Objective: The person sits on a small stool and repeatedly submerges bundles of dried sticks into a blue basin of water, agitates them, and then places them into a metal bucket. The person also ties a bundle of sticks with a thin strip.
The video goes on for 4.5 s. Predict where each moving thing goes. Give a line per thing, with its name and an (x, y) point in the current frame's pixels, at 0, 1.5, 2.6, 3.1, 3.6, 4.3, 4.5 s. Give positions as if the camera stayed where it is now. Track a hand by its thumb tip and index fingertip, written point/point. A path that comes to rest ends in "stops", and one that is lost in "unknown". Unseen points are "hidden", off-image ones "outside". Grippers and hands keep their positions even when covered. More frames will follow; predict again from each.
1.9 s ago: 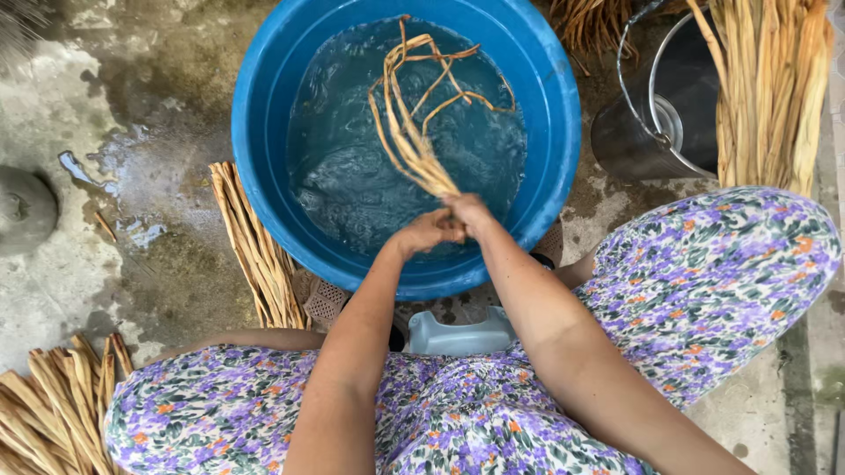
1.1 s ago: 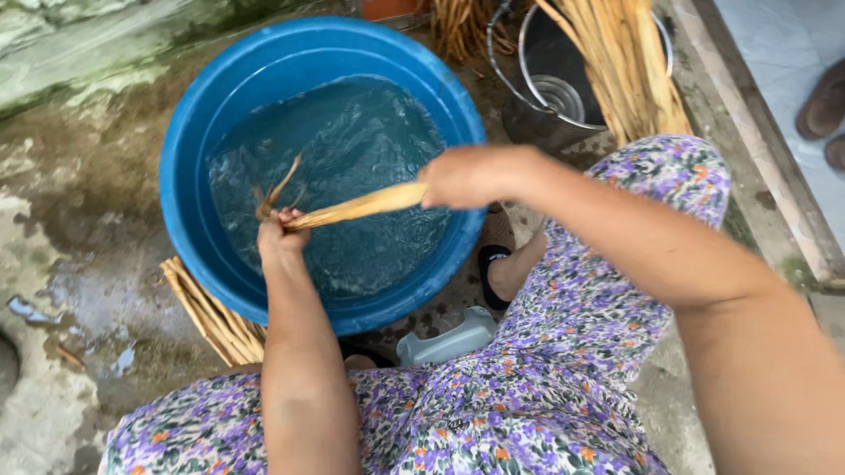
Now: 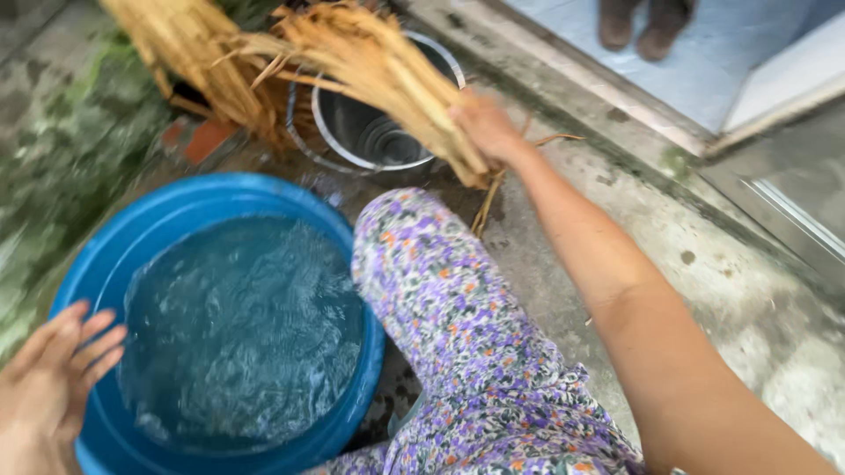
left hand: (79, 325)/(88, 311) (113, 396)/(90, 376) outside outside outside outside outside/(91, 462)
right hand: (451, 106)/(461, 89) (179, 227)/(147, 199) unknown

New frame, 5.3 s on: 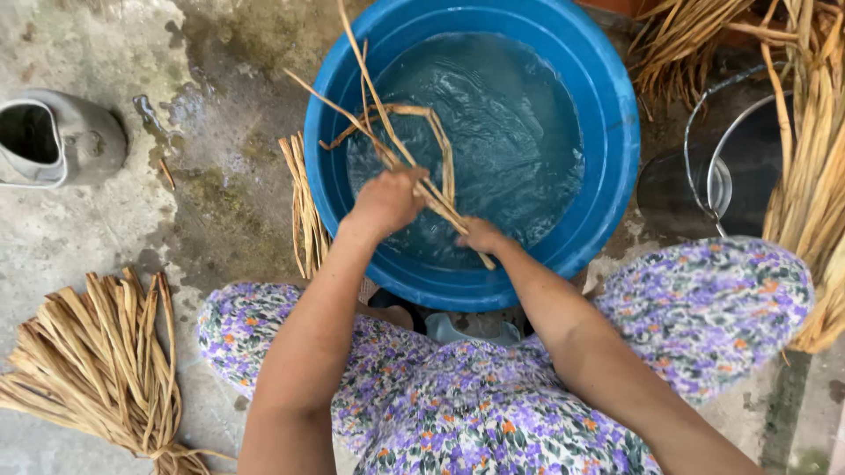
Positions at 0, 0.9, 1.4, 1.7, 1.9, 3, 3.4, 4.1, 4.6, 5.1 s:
small bundle of dried tan stalks: (403, 165) (466, 127) (477, 138) (507, 178) (518, 136) (445, 152) (486, 154) (507, 192) (464, 150) (461, 133)
left hand: (425, 202)/(420, 174) (460, 162)/(457, 161) (486, 202)/(469, 204) (469, 215)/(450, 213) (451, 184)/(450, 176) (443, 209)/(437, 216) (380, 189)/(390, 196) (438, 234)/(437, 237) (439, 201)/(446, 200) (453, 193)/(470, 191)
right hand: (450, 233)/(456, 211) (458, 158)/(449, 170) (462, 156)/(452, 162) (547, 106)/(540, 114) (598, 85)/(561, 93) (427, 156)/(424, 151) (631, 87)/(603, 100) (578, 111)/(560, 113) (444, 152)/(438, 132) (461, 122)/(441, 101)

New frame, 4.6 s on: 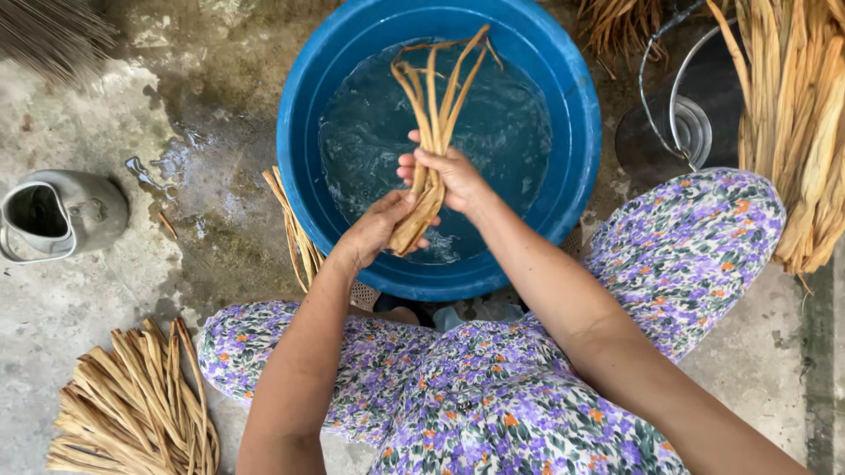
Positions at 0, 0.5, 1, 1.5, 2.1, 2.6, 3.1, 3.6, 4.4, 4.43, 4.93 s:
small bundle of dried tan stalks: (433, 145) (425, 129) (416, 138) (478, 158) (438, 126) (414, 107) (443, 123) (446, 136) (450, 161) (448, 161) (468, 124)
left hand: (417, 198)/(426, 196) (428, 187)/(446, 183) (424, 192)/(430, 191) (443, 222)/(448, 230) (433, 199)/(436, 222) (377, 187)/(388, 201) (435, 191)/(427, 197) (420, 212)/(411, 222) (470, 232)/(466, 240) (470, 238)/(466, 246) (444, 211)/(445, 211)
right hand: (415, 151)/(407, 134) (421, 119)/(401, 104) (402, 149)/(394, 130) (492, 80)/(477, 83) (417, 128)/(415, 131) (492, 73)/(471, 98) (500, 99)/(488, 113) (449, 194)/(459, 174) (438, 215)/(438, 222) (438, 222)/(439, 229) (479, 204)/(488, 196)

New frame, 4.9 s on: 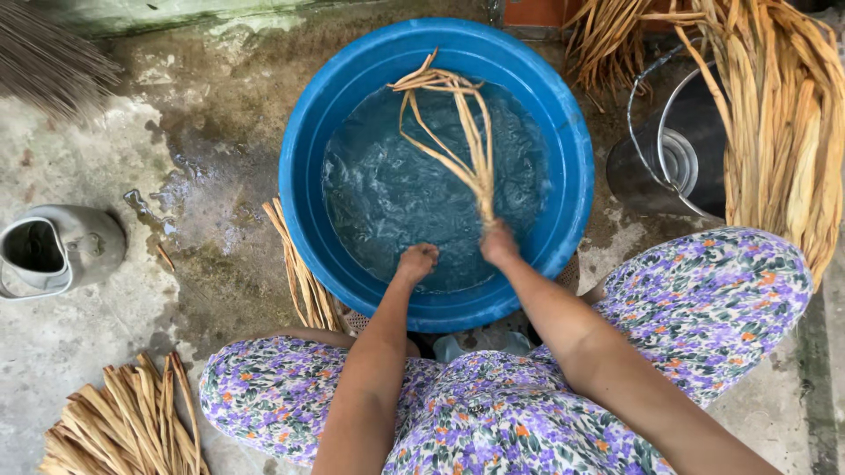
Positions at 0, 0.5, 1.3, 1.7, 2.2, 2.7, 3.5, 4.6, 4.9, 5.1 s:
small bundle of dried tan stalks: (465, 158) (414, 187) outside (800, 179) (801, 135) hidden hidden hidden hidden hidden
small bundle of dried tan stalks: hidden hidden hidden hidden hidden hidden (305, 273) (398, 147) (444, 147) (431, 160)
left hand: (444, 242)/(444, 242) (420, 181)/(427, 190) (751, 4)/outside (533, 91)/(536, 81) (205, 168)/(213, 154) (281, 314)/(273, 322) (304, 287)/(303, 291) (397, 175)/(389, 143) (410, 157)/(403, 131) (417, 166)/(413, 150)
right hand: (477, 235)/(486, 227) (431, 258)/(440, 263) outside (779, 248)/(831, 230) (755, 230)/(839, 210) unknown

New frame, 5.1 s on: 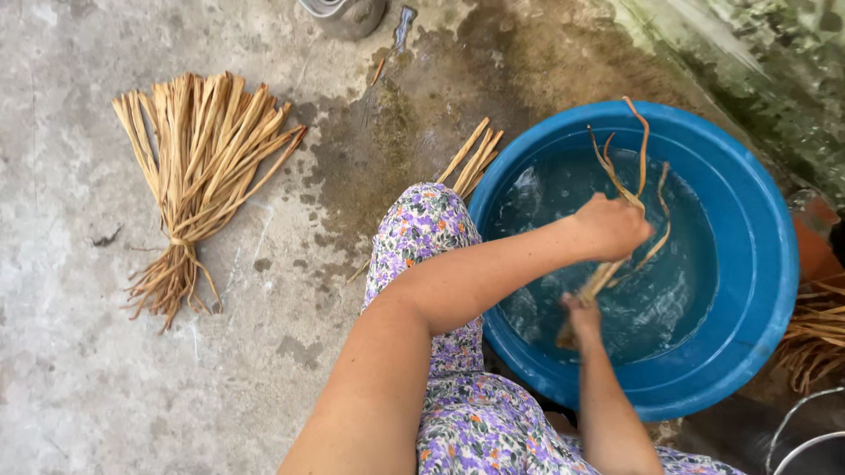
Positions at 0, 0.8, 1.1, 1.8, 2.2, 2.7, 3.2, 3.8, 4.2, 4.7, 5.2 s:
small bundle of dried tan stalks: (618, 251) (631, 261) (648, 271) (630, 316) (627, 265) (635, 304) (618, 316) (640, 256) (637, 327) (633, 277) (647, 322)
left hand: (622, 248)/(633, 236) (569, 271)/(568, 254) (605, 270)/(600, 277) (566, 290)/(554, 296) (575, 299)/(557, 308) (569, 285)/(563, 292) (569, 322)/(554, 326) (567, 277)/(556, 288) (568, 325)/(554, 336) (564, 293)/(563, 301) (573, 300)/(563, 308)
right hand: (563, 291)/(571, 292) (587, 269)/(575, 271) (608, 267)/(598, 254) (771, 337)/(735, 316) (615, 255)/(610, 247) (766, 337)/(737, 312) (664, 276)/(656, 269) (597, 255)/(580, 245) (729, 308)/(709, 298) (618, 264)/(616, 248) (797, 340)/(764, 313)

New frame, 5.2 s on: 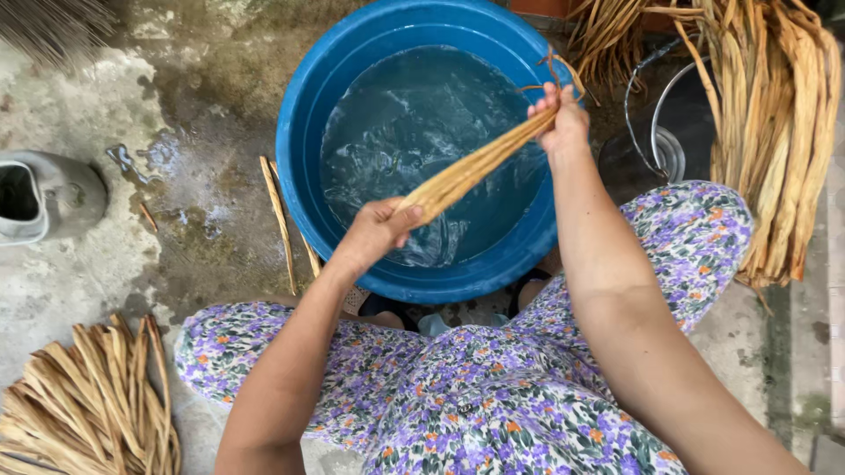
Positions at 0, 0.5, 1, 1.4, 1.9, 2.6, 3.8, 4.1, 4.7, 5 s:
small bundle of dried tan stalks: (482, 162) (445, 143) (417, 135) (425, 133) (446, 142) (446, 150) (403, 133) (412, 141) (424, 146) (421, 140)
left hand: (418, 208)/(422, 220) (432, 198)/(430, 218) (417, 189)/(422, 202) (416, 189)/(428, 199) (432, 203)/(435, 223) (436, 206)/(436, 225) (387, 206)/(381, 199) (390, 222)/(383, 220) (463, 237)/(461, 228) (453, 221)/(453, 211)
right hand: (573, 65)/(539, 71) (436, 130)/(423, 138) (412, 154)/(399, 153) (418, 148)/(406, 150) (442, 102)/(431, 108) (442, 120)/(428, 130) (424, 217)/(437, 188) (460, 193)/(475, 174) (433, 205)/(427, 218) (439, 202)/(431, 211)

